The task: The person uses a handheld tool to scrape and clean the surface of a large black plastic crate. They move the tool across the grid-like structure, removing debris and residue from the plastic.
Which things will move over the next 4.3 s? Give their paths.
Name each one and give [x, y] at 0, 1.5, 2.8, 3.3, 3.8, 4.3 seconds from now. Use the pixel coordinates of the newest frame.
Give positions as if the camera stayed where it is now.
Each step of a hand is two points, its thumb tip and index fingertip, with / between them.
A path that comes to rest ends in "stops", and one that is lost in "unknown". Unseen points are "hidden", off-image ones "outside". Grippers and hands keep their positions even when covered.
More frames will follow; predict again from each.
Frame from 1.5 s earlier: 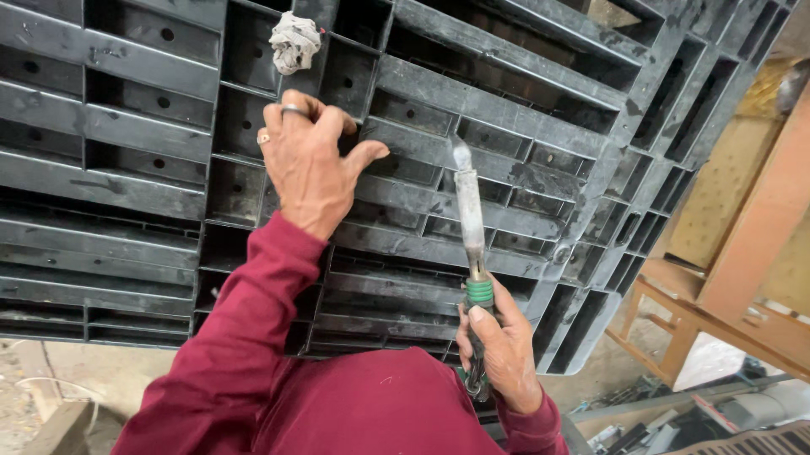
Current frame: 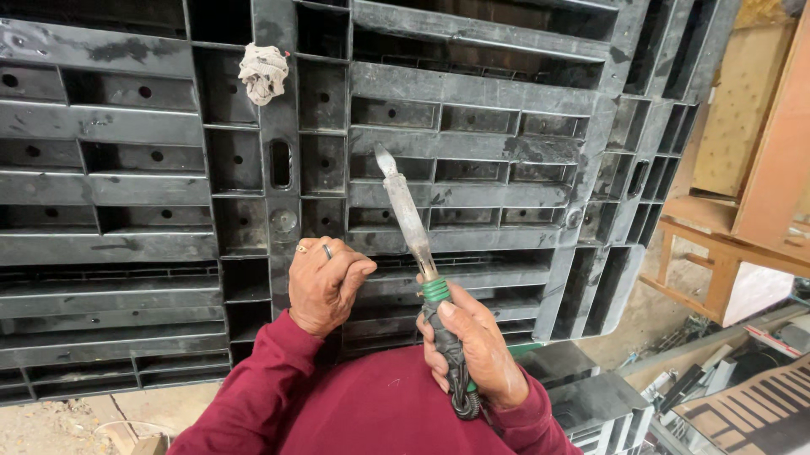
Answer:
soldering iron with green handle: [429, 276] [422, 276] [419, 272] [412, 273] [462, 269] [489, 258]
left hand: [375, 262]/[364, 267] [375, 256]/[364, 260] [371, 252]/[361, 259] [371, 252]/[360, 258] [373, 221]/[349, 174] [379, 148]/[364, 133]
right hand: [444, 302]/[419, 277] [432, 305]/[414, 278] [430, 299]/[410, 275] [427, 297]/[403, 274] [471, 303]/[457, 269] [498, 296]/[479, 261]

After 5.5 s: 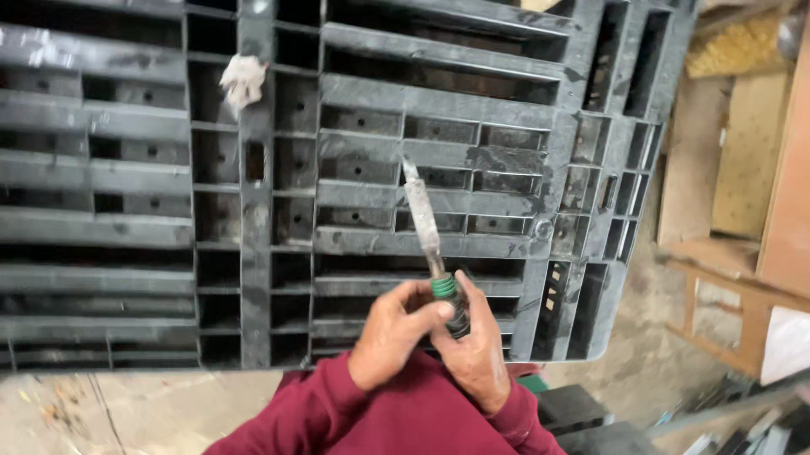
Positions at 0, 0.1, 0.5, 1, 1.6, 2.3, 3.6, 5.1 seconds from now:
soldering iron with green handle: [435, 262] [425, 258] [385, 253] [326, 273] [352, 270] [353, 269] [364, 267] [366, 266]
left hand: [443, 306]/[441, 287] [443, 307]/[436, 287] [397, 294]/[399, 265] [340, 326]/[312, 292] [366, 312]/[351, 284] [369, 308]/[355, 285] [378, 307]/[356, 278] [383, 301]/[361, 275]
right hand: [434, 318]/[459, 272] [426, 316]/[451, 277] [398, 315]/[414, 278] [412, 197]/[411, 184] [405, 217]/[411, 184] [406, 216]/[412, 183] [413, 215]/[419, 181] [413, 211]/[420, 178]

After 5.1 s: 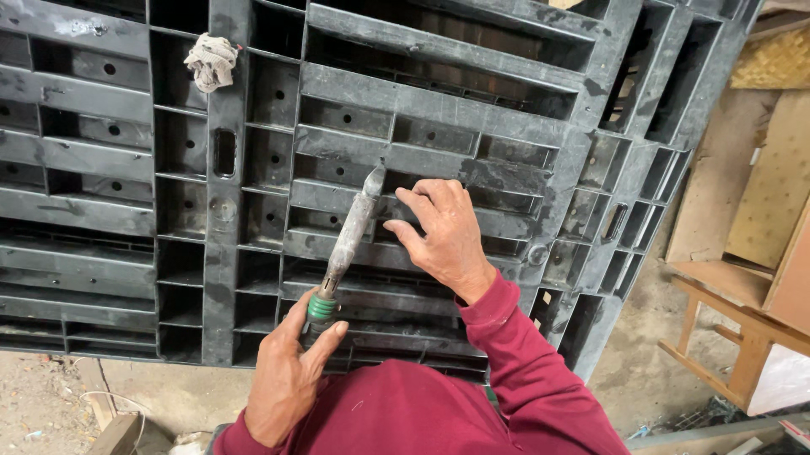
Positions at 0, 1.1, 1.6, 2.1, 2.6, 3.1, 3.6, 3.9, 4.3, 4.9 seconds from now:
soldering iron with green handle: [330, 282] [328, 286] [332, 286] [335, 284] [334, 286] [300, 294] [241, 253] [262, 244] [266, 234] [273, 244]
left hand: [342, 324]/[325, 289] [338, 335]/[323, 300] [342, 332]/[327, 296] [347, 327]/[331, 297] [348, 328]/[332, 297] [296, 355]/[280, 336] [212, 316]/[199, 264] [220, 294]/[195, 262] [219, 288]/[207, 239] [234, 298]/[222, 244]
right hand: [390, 226]/[400, 192] [391, 224]/[401, 190] [390, 224]/[401, 192] [392, 225]/[403, 191] [392, 226]/[403, 192] [385, 225]/[398, 193] [375, 222]/[394, 191] [371, 221]/[395, 191] stops

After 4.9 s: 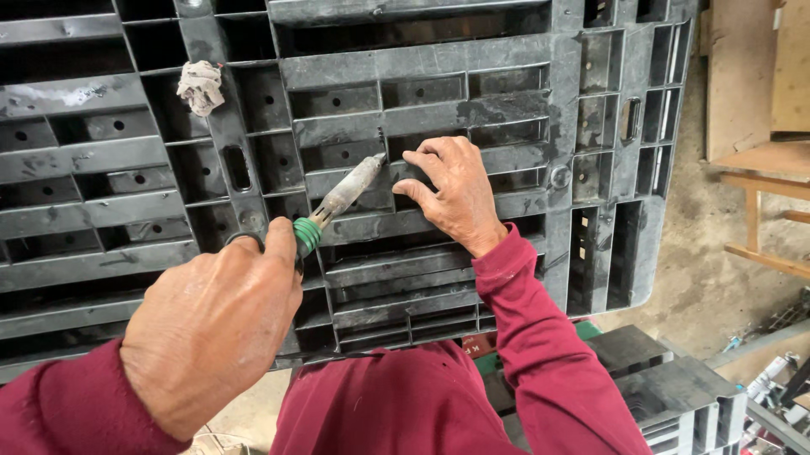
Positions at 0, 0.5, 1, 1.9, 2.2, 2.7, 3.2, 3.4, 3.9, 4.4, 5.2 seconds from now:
soldering iron with green handle: [314, 225] [307, 225] [310, 221] [308, 224] [307, 223] [309, 220] [311, 227] [312, 229] [315, 230] [321, 243] [357, 250]
left hand: [293, 280]/[269, 236] [286, 279]/[262, 228] [286, 272]/[262, 227] [288, 275]/[263, 228] [285, 275]/[263, 225] [289, 274]/[264, 225] [290, 279]/[270, 231] [290, 282]/[273, 235] [300, 279]/[281, 241] [310, 278]/[301, 298] [341, 256]/[377, 263]

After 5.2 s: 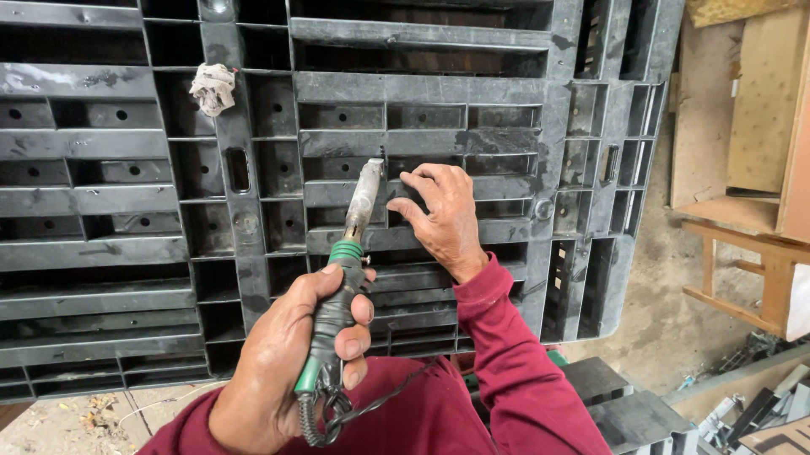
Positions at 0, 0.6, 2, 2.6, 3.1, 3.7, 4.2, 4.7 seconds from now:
soldering iron with green handle: [344, 263] [358, 268] [395, 264] [397, 263] [400, 262] [407, 265] [425, 289] [414, 278]
left hand: [328, 268]/[363, 277] [346, 280]/[379, 298] [331, 209]/[329, 191] [335, 208]/[330, 190] [335, 207]/[330, 188] [343, 204]/[300, 152] [337, 196]/[308, 141] [336, 190]/[305, 138]
right hand: [390, 206]/[405, 176] [393, 277]/[373, 275] [401, 289]/[383, 277] [402, 287]/[384, 278] [406, 288]/[388, 279] [413, 289]/[395, 282] [410, 338]/[427, 287] [394, 322]/[418, 295]

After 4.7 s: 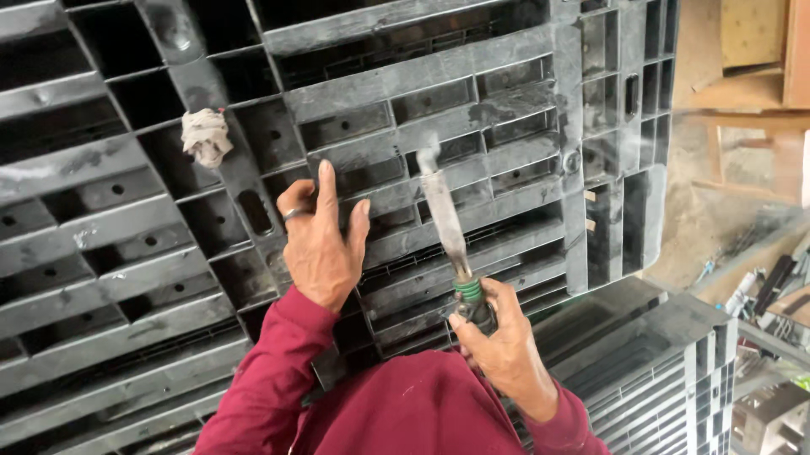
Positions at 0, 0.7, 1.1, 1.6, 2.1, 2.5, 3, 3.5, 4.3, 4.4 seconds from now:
soldering iron with green handle: [463, 272] [457, 257] [463, 249] [463, 249] [464, 249] [461, 254] [460, 252] [487, 238] [475, 295] [462, 298]
left hand: [366, 206]/[323, 163] [365, 214]/[339, 177] [367, 214]/[342, 181] [367, 212]/[343, 182] [366, 213]/[343, 183] [366, 211]/[343, 180] [366, 212]/[342, 182] [365, 213]/[333, 180] [341, 213]/[334, 190] [339, 213]/[337, 190]
right hand: [456, 321]/[471, 287] [463, 307]/[477, 250] [468, 299]/[482, 238] [471, 300]/[484, 240] [472, 298]/[484, 238] [468, 301]/[480, 242] [468, 301]/[479, 241] [502, 282]/[503, 225] [510, 320]/[468, 294] [499, 317]/[448, 308]

